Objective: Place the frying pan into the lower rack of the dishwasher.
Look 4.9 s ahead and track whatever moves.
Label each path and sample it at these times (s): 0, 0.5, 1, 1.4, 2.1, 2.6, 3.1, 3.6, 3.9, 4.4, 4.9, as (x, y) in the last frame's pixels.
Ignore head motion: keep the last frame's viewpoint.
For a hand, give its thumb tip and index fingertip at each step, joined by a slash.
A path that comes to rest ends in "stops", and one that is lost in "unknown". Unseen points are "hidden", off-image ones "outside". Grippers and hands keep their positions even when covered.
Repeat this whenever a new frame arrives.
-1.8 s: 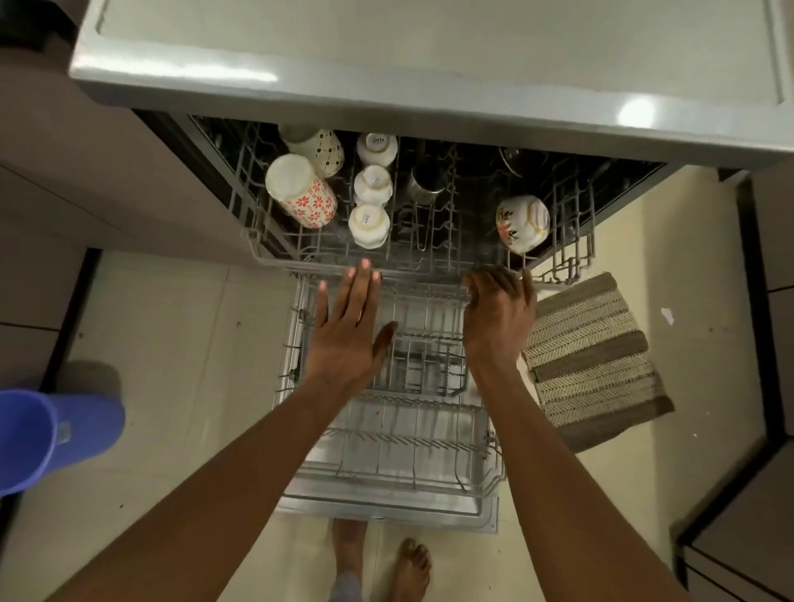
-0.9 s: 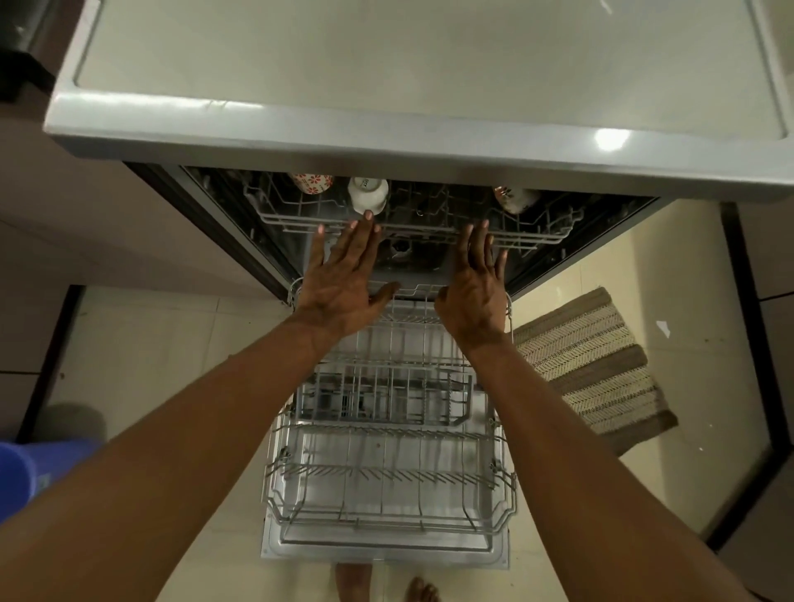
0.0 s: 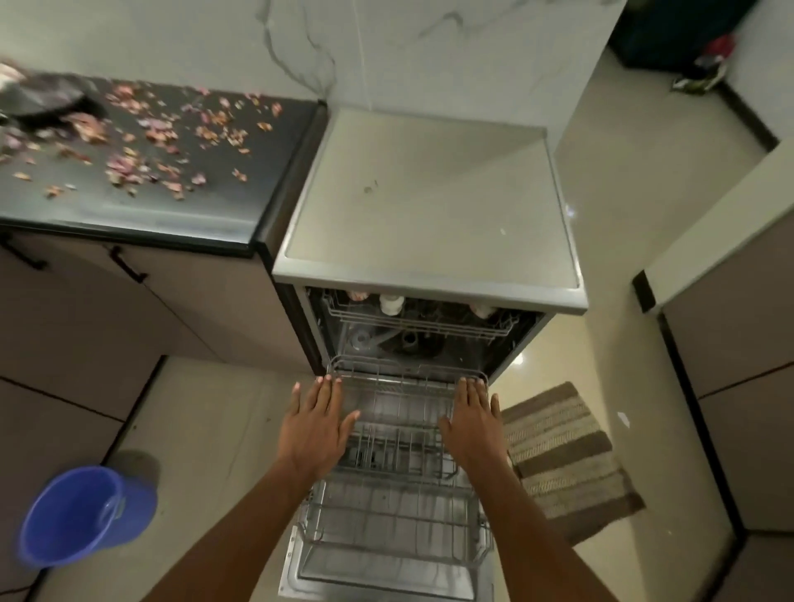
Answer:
small black and teal frying pan: (43, 97) (43, 97) (43, 97) (43, 97) (43, 97) (43, 97) (43, 97) (43, 97) (27, 86) (42, 75) (16, 22)
left hand: (353, 408)/(335, 377) (219, 424)/(202, 376) outside outside outside outside outside outside outside outside outside
right hand: (447, 410)/(468, 376) (379, 411)/(411, 346) (45, 385)/(110, 296) outside outside outside outside outside outside outside outside

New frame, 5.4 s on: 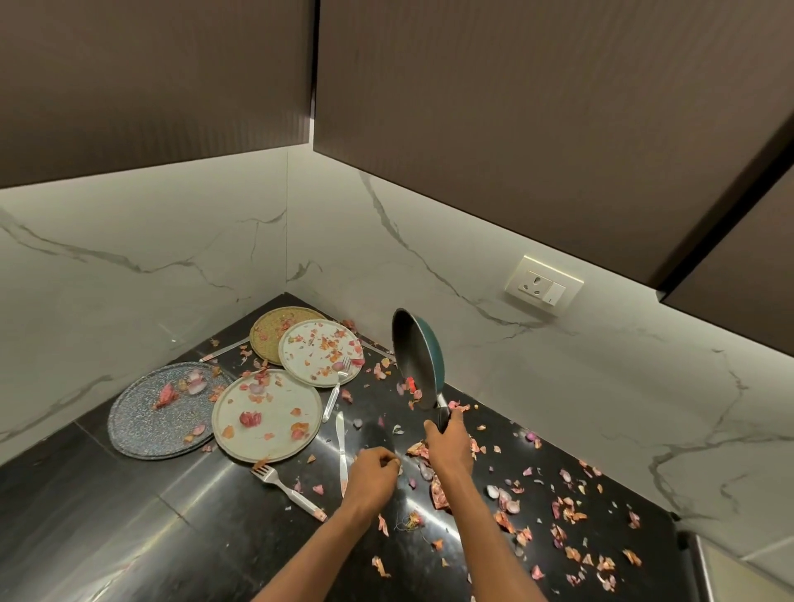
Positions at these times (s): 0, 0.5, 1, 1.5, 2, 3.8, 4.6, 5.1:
small black and teal frying pan: (418, 355) (432, 367) (525, 471) outside outside outside outside outside
left hand: (394, 461)/(403, 459) (396, 471)/(405, 475) (485, 536)/(496, 560) outside outside outside outside outside
right hand: (429, 421)/(440, 418) (435, 438)/(438, 441) (500, 540)/(490, 549) outside outside outside unknown

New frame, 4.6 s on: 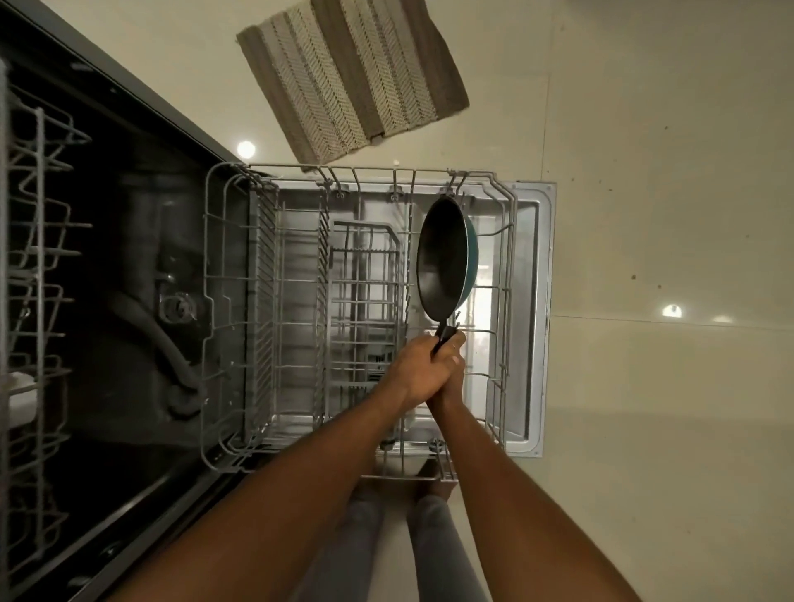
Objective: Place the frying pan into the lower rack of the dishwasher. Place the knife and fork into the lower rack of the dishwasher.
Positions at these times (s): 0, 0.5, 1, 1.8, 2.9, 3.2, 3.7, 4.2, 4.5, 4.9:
left hand: (460, 351)/(457, 348) (429, 336)/(439, 348) (416, 358)/(423, 377) unknown

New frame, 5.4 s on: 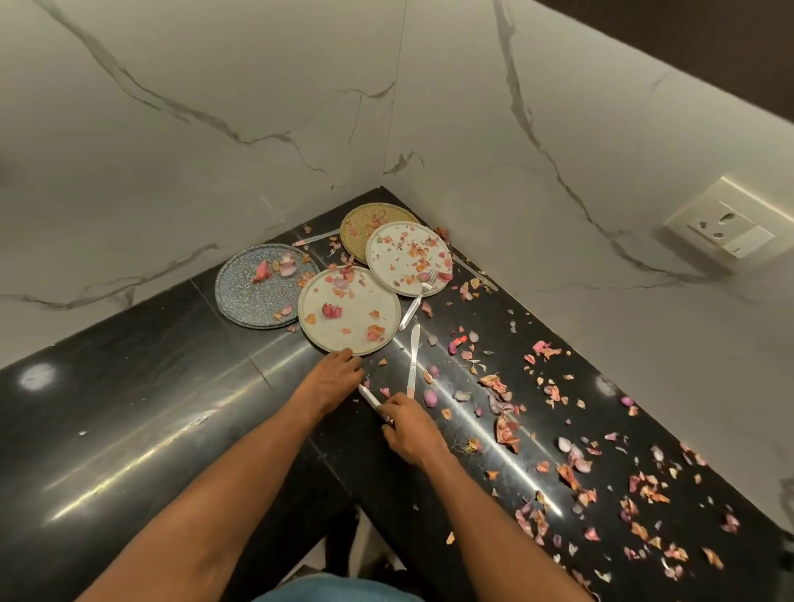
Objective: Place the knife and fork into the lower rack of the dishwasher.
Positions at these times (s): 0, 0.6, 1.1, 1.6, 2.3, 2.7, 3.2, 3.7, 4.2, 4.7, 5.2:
silver fork: (368, 396) (396, 399) (410, 418) (466, 493) outside outside outside outside outside outside outside
left hand: (347, 382)/(355, 374) (353, 384)/(374, 378) (376, 399)/(390, 396) (431, 466)/(438, 465) outside outside outside outside outside outside outside
right hand: (386, 425)/(378, 408) (415, 420)/(410, 407) (427, 436)/(429, 443) (491, 522)/(489, 517) outside outside outside outside outside outside outside

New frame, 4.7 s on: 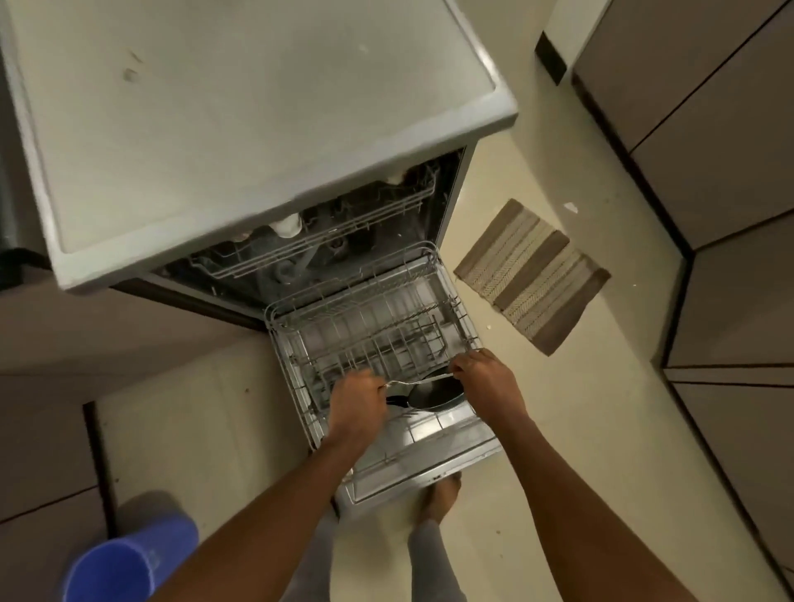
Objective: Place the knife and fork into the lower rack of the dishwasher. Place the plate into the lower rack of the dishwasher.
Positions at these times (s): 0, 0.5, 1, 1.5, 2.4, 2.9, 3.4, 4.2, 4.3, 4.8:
silver fork: (418, 381) (408, 339) (403, 333) (404, 333) hidden hidden hidden hidden hidden hidden
left hand: (380, 381)/(383, 389) (380, 352)/(382, 353) (380, 351)/(379, 352) (378, 345)/(379, 346) (370, 374)/(372, 375) (306, 423)/(312, 425) (101, 514)/(134, 496) outside outside outside
right hand: (459, 386)/(452, 369) (441, 347)/(435, 337) (430, 329)/(428, 320) (432, 329)/(428, 320) (428, 373)/(422, 355) (376, 401)/(379, 397) (210, 507)/(226, 491) outside outside outside

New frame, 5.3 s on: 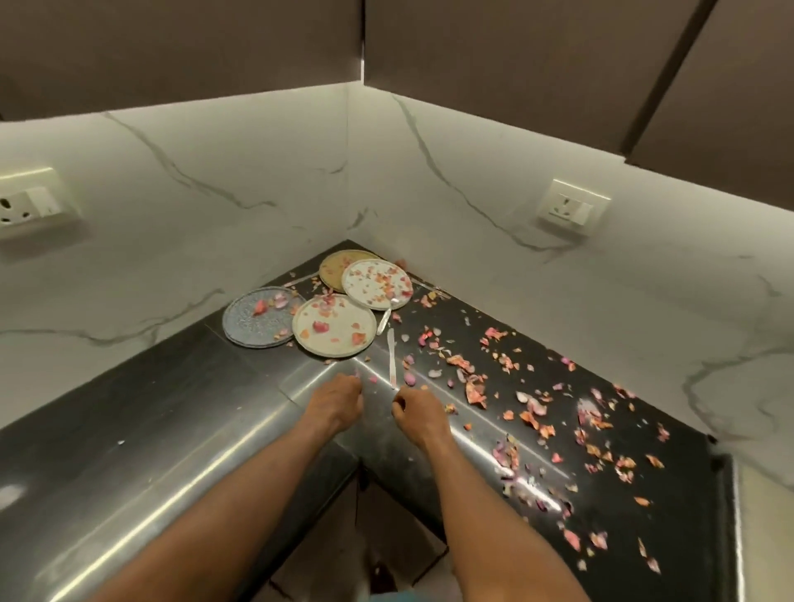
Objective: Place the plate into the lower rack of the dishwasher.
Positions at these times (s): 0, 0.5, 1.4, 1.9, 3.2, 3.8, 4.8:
large cream plate: (334, 325) (334, 325) (333, 324) (316, 310) (412, 369) (509, 490) outside
left hand: (358, 392)/(357, 397) (353, 379)/(355, 387) (323, 345)/(316, 346) (294, 343)/(293, 329) (355, 379)/(373, 360) (449, 472)/(462, 459) outside
right hand: (398, 404)/(395, 412) (398, 380)/(395, 390) (377, 364)/(370, 365) (377, 365)/(370, 364) (441, 401)/(446, 389) (505, 531)/(531, 532) outside

